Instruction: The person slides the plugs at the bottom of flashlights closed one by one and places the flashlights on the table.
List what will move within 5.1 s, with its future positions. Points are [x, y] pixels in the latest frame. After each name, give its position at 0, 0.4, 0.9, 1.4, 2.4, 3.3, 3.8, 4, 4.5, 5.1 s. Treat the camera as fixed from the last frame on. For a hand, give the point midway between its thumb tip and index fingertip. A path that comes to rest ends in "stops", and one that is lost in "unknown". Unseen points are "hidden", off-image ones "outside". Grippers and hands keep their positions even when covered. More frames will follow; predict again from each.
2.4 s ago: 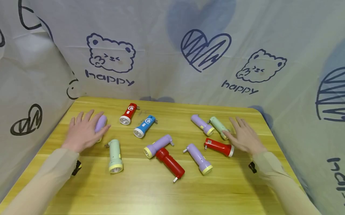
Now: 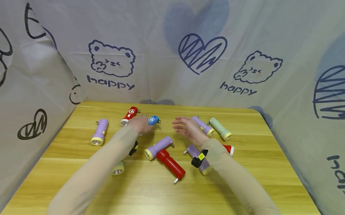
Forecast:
blue flashlight with white logo: [149, 123] [152, 119] [157, 124] [159, 127] [158, 131] [161, 129] stops
left hand: [150, 126] [153, 123] [159, 126] [160, 127] [160, 130] [162, 129] [162, 129] [162, 129] [162, 130] [162, 127]
right hand: [175, 118] [177, 115] [172, 112] [168, 114] [164, 120] [169, 116] [169, 117] [168, 117] [169, 117] [174, 114]

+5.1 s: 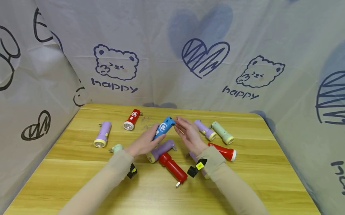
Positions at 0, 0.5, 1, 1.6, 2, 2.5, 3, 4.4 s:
blue flashlight with white logo: [162, 130] [157, 115] [156, 115] [151, 124] stops
left hand: [164, 130] [158, 116] [157, 115] [153, 123] [152, 124] [153, 124] [153, 125] [135, 103]
right hand: [176, 117] [181, 121] [180, 124] [176, 129] [176, 130] [176, 131] [176, 132] [175, 124]

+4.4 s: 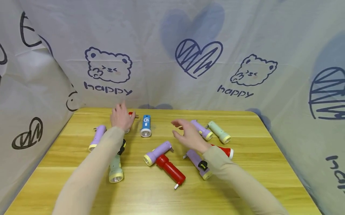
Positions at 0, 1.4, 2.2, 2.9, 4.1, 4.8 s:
red flashlight with white logo: [129, 120] [128, 118] [135, 109] [151, 118] [164, 131] [164, 134]
left hand: [130, 106] [130, 117] [138, 112] [154, 117] [166, 130] [166, 132]
right hand: [171, 126] [167, 132] [172, 124] [178, 114] [170, 118] [170, 123]

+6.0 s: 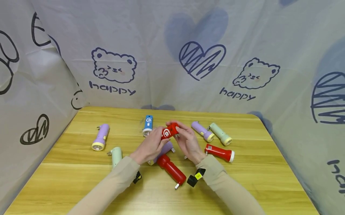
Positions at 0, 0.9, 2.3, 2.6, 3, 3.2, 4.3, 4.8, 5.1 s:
red flashlight with white logo: [165, 133] [165, 133] [164, 134] [164, 135] [164, 136] [164, 136] [160, 130] [151, 116] [143, 113]
left hand: [168, 133] [166, 132] [165, 133] [165, 133] [165, 136] [165, 136] [162, 132] [153, 118] [146, 115]
right hand: [172, 124] [172, 122] [173, 124] [173, 125] [172, 125] [173, 125] [175, 122] [180, 123] [181, 123]

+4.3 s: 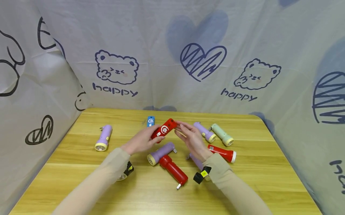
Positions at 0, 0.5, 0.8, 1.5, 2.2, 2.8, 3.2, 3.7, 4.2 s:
red flashlight with white logo: [162, 131] [153, 117] [146, 114] [135, 124] stops
left hand: [164, 132] [155, 118] [148, 115] [137, 126] stops

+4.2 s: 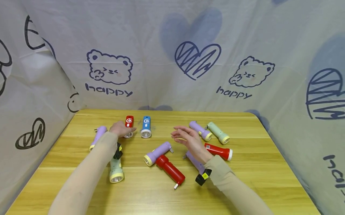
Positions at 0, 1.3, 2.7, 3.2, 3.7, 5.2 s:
purple flashlight with yellow rim: [201, 131] [201, 131] [199, 129] [198, 130] [198, 129] [186, 130]
left hand: [131, 127] [154, 119] [171, 133] [172, 134] [172, 133] [166, 127]
right hand: [175, 127] [190, 118] [195, 131] [194, 134] [195, 134] [182, 130]

